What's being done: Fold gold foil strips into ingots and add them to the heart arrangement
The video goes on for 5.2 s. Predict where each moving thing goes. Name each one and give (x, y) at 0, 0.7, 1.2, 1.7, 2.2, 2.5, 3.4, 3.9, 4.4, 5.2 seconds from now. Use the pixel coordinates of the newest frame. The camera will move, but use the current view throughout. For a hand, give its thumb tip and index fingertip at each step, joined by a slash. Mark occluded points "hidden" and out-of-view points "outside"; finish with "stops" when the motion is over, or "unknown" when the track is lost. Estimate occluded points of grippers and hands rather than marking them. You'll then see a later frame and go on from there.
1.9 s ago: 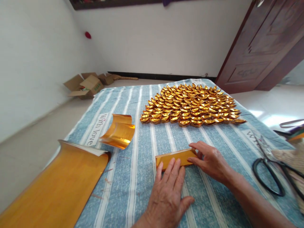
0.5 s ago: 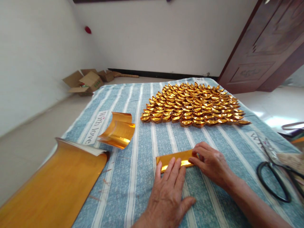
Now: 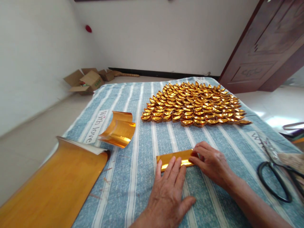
folded gold foil strip: (177, 158) (176, 158) (178, 158) (180, 160) (181, 160) (182, 162) (180, 162) stops
left hand: (191, 198)/(187, 168) (191, 198)/(187, 168) (192, 199)/(187, 166) (181, 186)/(183, 171) (180, 183)/(182, 173) (180, 183)/(183, 173) (179, 172)/(177, 174) (170, 174)/(167, 171) (161, 175)/(165, 170) (155, 173)/(164, 169)
right hand: (191, 156)/(192, 157) (191, 156)/(192, 157) (187, 161)/(185, 159) (188, 162)/(185, 156) (196, 161)/(192, 153) (196, 157)/(193, 150) (183, 166)/(180, 156) (185, 166)/(182, 155) (188, 165)/(185, 152) (190, 165)/(187, 153)

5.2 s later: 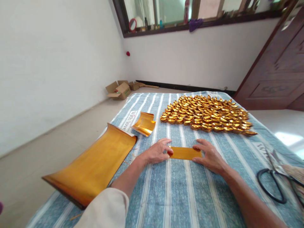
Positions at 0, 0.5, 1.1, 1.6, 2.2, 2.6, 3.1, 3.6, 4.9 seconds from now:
left hand: (166, 156)/(173, 155) (174, 156)/(176, 158) (175, 163)/(176, 161) (174, 164)/(177, 159) (174, 156)/(176, 157) (175, 157)/(176, 159) (175, 156)/(174, 159) (189, 181)/(188, 165) (189, 184)/(187, 165)
right hand: (194, 157)/(192, 148) (199, 153)/(196, 144) (192, 152)/(190, 154) (182, 160)/(185, 162) (185, 158)/(186, 162) (185, 157)/(186, 163) (185, 155)/(187, 161) stops

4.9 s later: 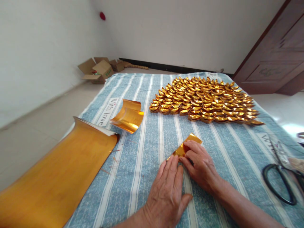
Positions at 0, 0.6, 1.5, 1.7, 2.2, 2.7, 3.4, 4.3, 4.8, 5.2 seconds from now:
left hand: (188, 192)/(185, 168) (186, 192)/(184, 168) (186, 192)/(184, 169) (187, 192)/(184, 170) (187, 192)/(185, 169) (188, 191)/(186, 170) (188, 192)/(186, 165) (188, 195)/(185, 164) (184, 189)/(181, 161) (178, 189)/(176, 162)

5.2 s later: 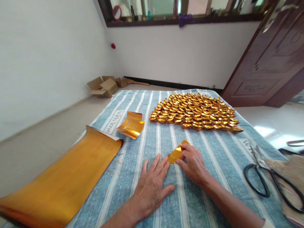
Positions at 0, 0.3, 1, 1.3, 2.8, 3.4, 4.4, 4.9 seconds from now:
folded gold foil strip: (177, 153) (175, 154) (177, 152) (177, 152) (173, 155) (170, 155) (168, 160) (168, 160)
left hand: (173, 187)/(171, 164) (168, 185)/(167, 164) (174, 181)/(170, 159) (174, 188)/(172, 164) (171, 174)/(165, 157) (164, 155)/(163, 150) (170, 151)/(174, 153) (160, 175)/(162, 172)
right hand: (178, 160)/(182, 162) (178, 160)/(182, 163) (177, 160)/(181, 162) (177, 160)/(181, 162) (181, 157)/(184, 161) (175, 166)/(179, 172) (175, 161)/(172, 157) (170, 167)/(172, 162)

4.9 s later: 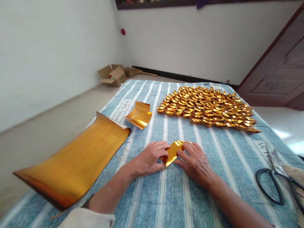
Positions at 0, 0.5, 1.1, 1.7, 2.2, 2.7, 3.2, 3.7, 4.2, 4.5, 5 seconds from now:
left hand: (164, 166)/(167, 163) (165, 165)/(168, 163) (167, 156)/(170, 159) (166, 152)/(170, 153) (166, 151)/(165, 153) (165, 150)/(165, 152) (165, 150)/(165, 152) (165, 150)/(166, 152) (165, 150)/(165, 152) (165, 149)/(165, 153) (178, 186)/(178, 162)
right hand: (175, 160)/(177, 155) (174, 158)/(177, 153) (176, 156)/(177, 155) (178, 154)/(177, 157) (178, 155)/(177, 157) (178, 155)/(178, 156) (179, 156)/(174, 152) (180, 159)/(170, 151) (180, 159)/(171, 152) stops

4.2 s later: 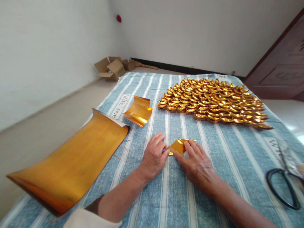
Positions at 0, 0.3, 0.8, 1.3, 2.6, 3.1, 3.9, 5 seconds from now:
left hand: (167, 149)/(167, 151) (167, 148)/(166, 152) (181, 187)/(181, 163) (184, 188)/(181, 162) (182, 184)/(176, 158) (179, 182)/(175, 157) (171, 178)/(166, 157) (172, 151)/(169, 152)
right hand: (183, 158)/(173, 150) (183, 158)/(173, 150) (184, 159)/(175, 152) (184, 160)/(175, 152) (177, 170)/(174, 153) (179, 169)/(174, 153) (179, 168)/(176, 156) (180, 154)/(181, 157)

